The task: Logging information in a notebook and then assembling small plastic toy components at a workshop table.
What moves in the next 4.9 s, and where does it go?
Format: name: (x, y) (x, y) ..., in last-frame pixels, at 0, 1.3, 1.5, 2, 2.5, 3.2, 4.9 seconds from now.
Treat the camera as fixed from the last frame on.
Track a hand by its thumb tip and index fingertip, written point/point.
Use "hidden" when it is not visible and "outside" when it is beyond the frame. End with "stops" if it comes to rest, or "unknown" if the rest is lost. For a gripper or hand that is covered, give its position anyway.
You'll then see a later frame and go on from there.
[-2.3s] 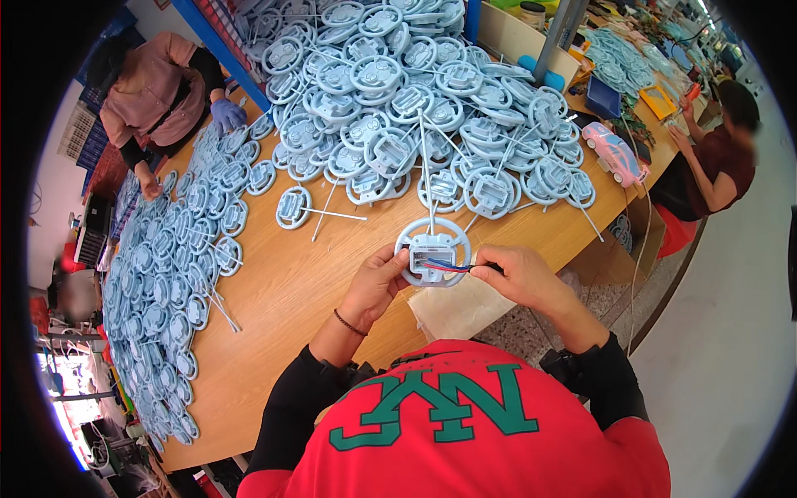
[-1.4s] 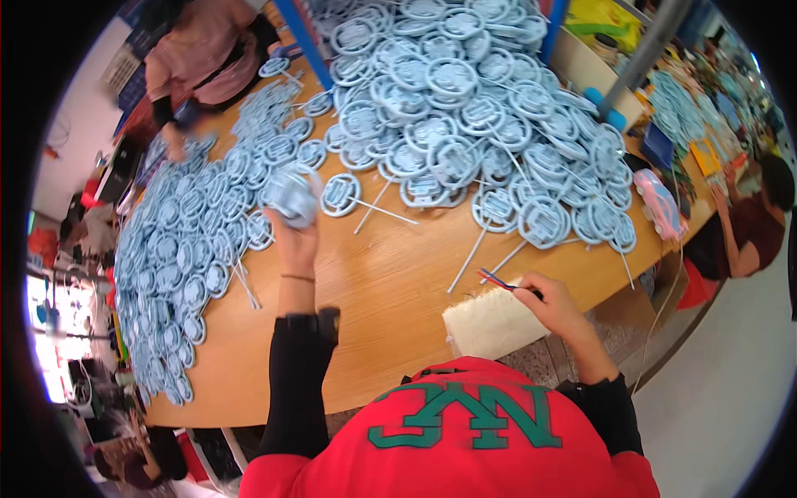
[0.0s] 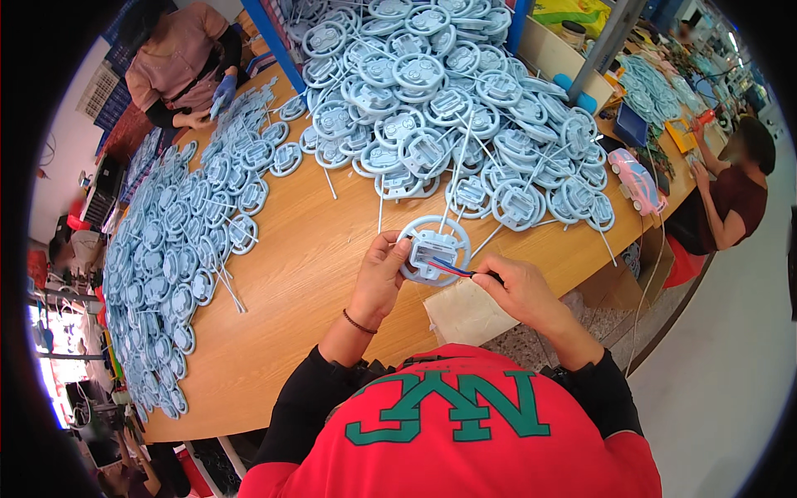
red and blue test probe wires: (453, 269) (490, 261) (487, 258) (503, 261) (511, 262) (495, 260) (464, 292)
light blue toy steering wheel: (433, 250) (219, 195) hidden hidden hidden hidden hidden
light blue toy steering wheel: (285, 158) (285, 158) (284, 158) (279, 171) (248, 180) (255, 187) (255, 187)
light blue toy steering wheel: (311, 139) (311, 139) (311, 139) (309, 140) (270, 153) (280, 144) (280, 144)
light blue toy steering wheel: (331, 151) (331, 151) (331, 151) (331, 151) (331, 151) (335, 177) (456, 275)
left hand: (403, 240)/(406, 236) (229, 201)/(247, 185) (292, 155)/(287, 151) (310, 151)/(307, 135) (270, 171)/(262, 156) (343, 197)/(339, 175) (423, 259)/(444, 264)
right hand: (480, 279)/(487, 276) (506, 270)/(512, 268) (504, 269)/(509, 269) (515, 270)/(520, 271) (523, 271)/(528, 273) (511, 270)/(516, 271) (488, 304)/(495, 300)

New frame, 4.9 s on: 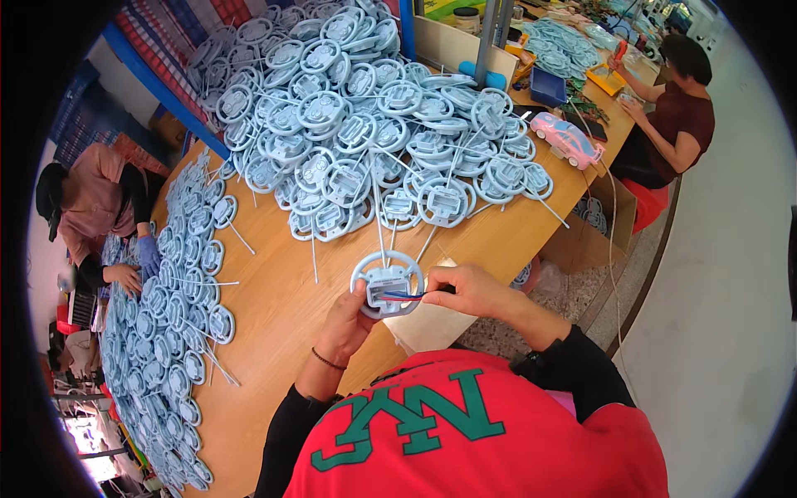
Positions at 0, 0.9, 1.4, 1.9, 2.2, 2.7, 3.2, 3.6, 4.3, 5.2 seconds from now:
red and blue test probe wires: (403, 296) (388, 289) (386, 288) (412, 281) (413, 275) (386, 277) (400, 277) (391, 277) (409, 264) (395, 267)
light blue toy steering wheel: (386, 284) (370, 274) (370, 281) (157, 263) hidden hidden hidden hidden hidden hidden
light blue toy steering wheel: (347, 182) (347, 182) (347, 182) (347, 182) (349, 182) (374, 264) (385, 263) (377, 263) (177, 235) hidden
light blue toy steering wheel: (329, 220) (329, 220) (329, 220) (329, 220) (329, 220) (329, 220) (329, 220) (329, 220) (329, 220) (384, 295)
left hand: (357, 277)/(382, 276) (342, 270)/(366, 265) (346, 273)/(369, 272) (302, 186)/(302, 184) (342, 177)/(340, 189) (349, 260)/(362, 257) (360, 258)/(385, 259) (350, 258)/(372, 254) (255, 217)/(267, 201) (369, 307)/(358, 270)
right hand: (429, 302)/(437, 296) (409, 294)/(419, 289) (405, 292)/(414, 288) (430, 286)/(438, 284) (430, 280)/(439, 279) (407, 280)/(421, 276) (420, 284)/(432, 279) (409, 284)/(422, 279) (428, 269)/(438, 267) (407, 284)/(407, 287)

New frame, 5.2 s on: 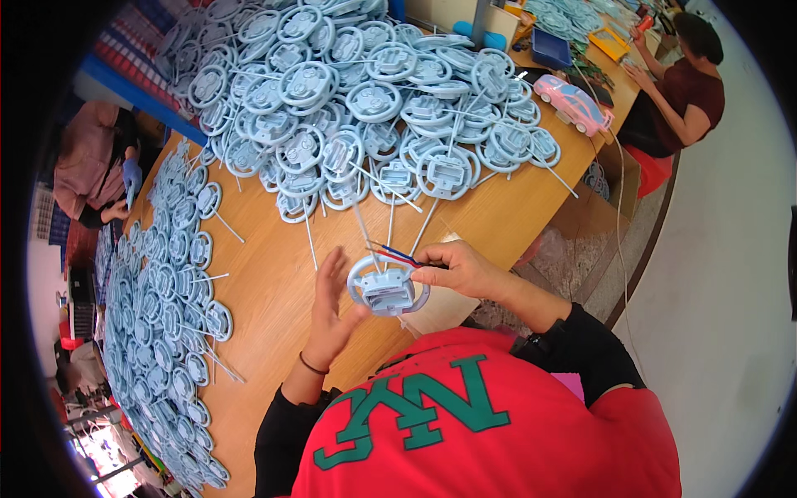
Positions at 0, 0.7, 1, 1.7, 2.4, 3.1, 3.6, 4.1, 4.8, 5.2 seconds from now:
red and blue test probe wires: (398, 256) (407, 276) (408, 273) (401, 278) (420, 258) (412, 250) (393, 276) (395, 287) (389, 274) (396, 271)
light blue toy steering wheel: (387, 285) (387, 264) (390, 257) (383, 264) hidden hidden hidden hidden hidden hidden
light blue toy steering wheel: (341, 154) (341, 154) (341, 154) (341, 154) (341, 154) (346, 206) (380, 266) (378, 276) (376, 264) (357, 265)
left hand: (373, 307)/(358, 263) (357, 266)/(368, 260) (360, 263)/(371, 254) (351, 260)/(379, 253) (272, 209)/(270, 192) (345, 195)/(340, 189) (348, 257)/(355, 257) (347, 273)/(365, 264) (338, 252)/(365, 248) (323, 256)/(340, 251)
right hand: (414, 276)/(413, 277) (433, 282)/(442, 273) (434, 278)/(443, 271) (424, 287)/(435, 277) (439, 266)/(448, 262) (433, 258)/(443, 253) (415, 279)/(427, 271) (417, 292)/(427, 280) (409, 280)/(421, 269) (415, 279)/(421, 267)

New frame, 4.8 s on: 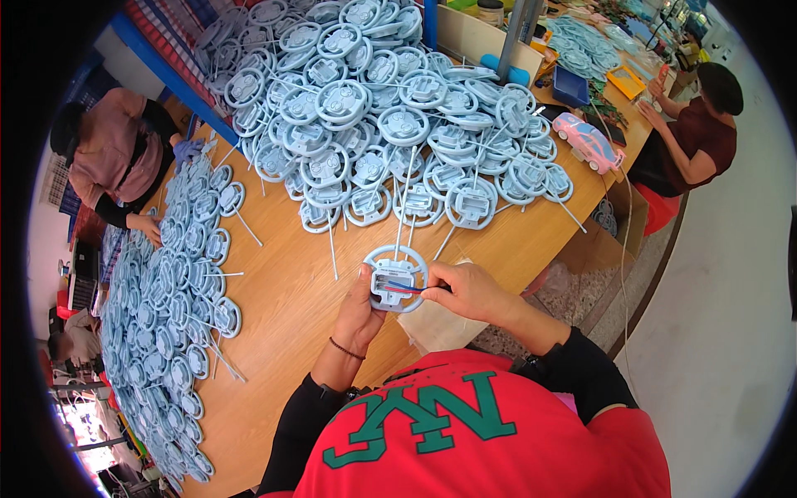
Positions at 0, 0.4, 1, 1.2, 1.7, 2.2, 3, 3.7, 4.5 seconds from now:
red and blue test probe wires: (406, 289) (412, 287) (460, 208) (461, 211) (431, 275) (418, 282) (407, 285) (402, 287) (408, 279)
light blue toy steering wheel: (395, 279) (374, 279) hidden hidden hidden hidden hidden hidden hidden
light blue toy steering wheel: (471, 203) (471, 203) (467, 203) (470, 207) (428, 272) (398, 269) (395, 270) (391, 272) hidden
left hand: (359, 264)/(384, 263) (342, 267)/(358, 264) (338, 253)/(361, 248) (397, 247)/(412, 249) (394, 262)/(417, 267) (378, 270)/(387, 261) (369, 272)/(380, 261) (361, 269)/(383, 260) (386, 274)/(391, 279)
right hand: (425, 296)/(437, 287) (429, 296)/(436, 286) (469, 229)/(477, 193) (470, 231)/(478, 199) (437, 297)/(443, 255) (440, 284)/(449, 280) (429, 291)/(439, 279) (421, 295)/(431, 284) (421, 286)/(432, 283)

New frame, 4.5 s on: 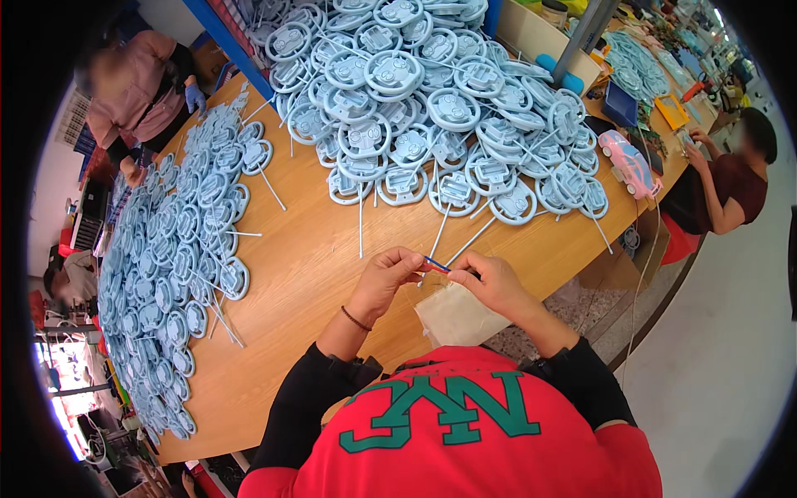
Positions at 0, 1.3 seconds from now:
red and blue test probe wires: (437, 265) (455, 254)
light blue toy steering wheel: (350, 184) (373, 170)
left hand: (416, 256)/(419, 262) (362, 170)/(357, 168)
right hand: (451, 276)/(460, 273) (468, 263)/(466, 250)

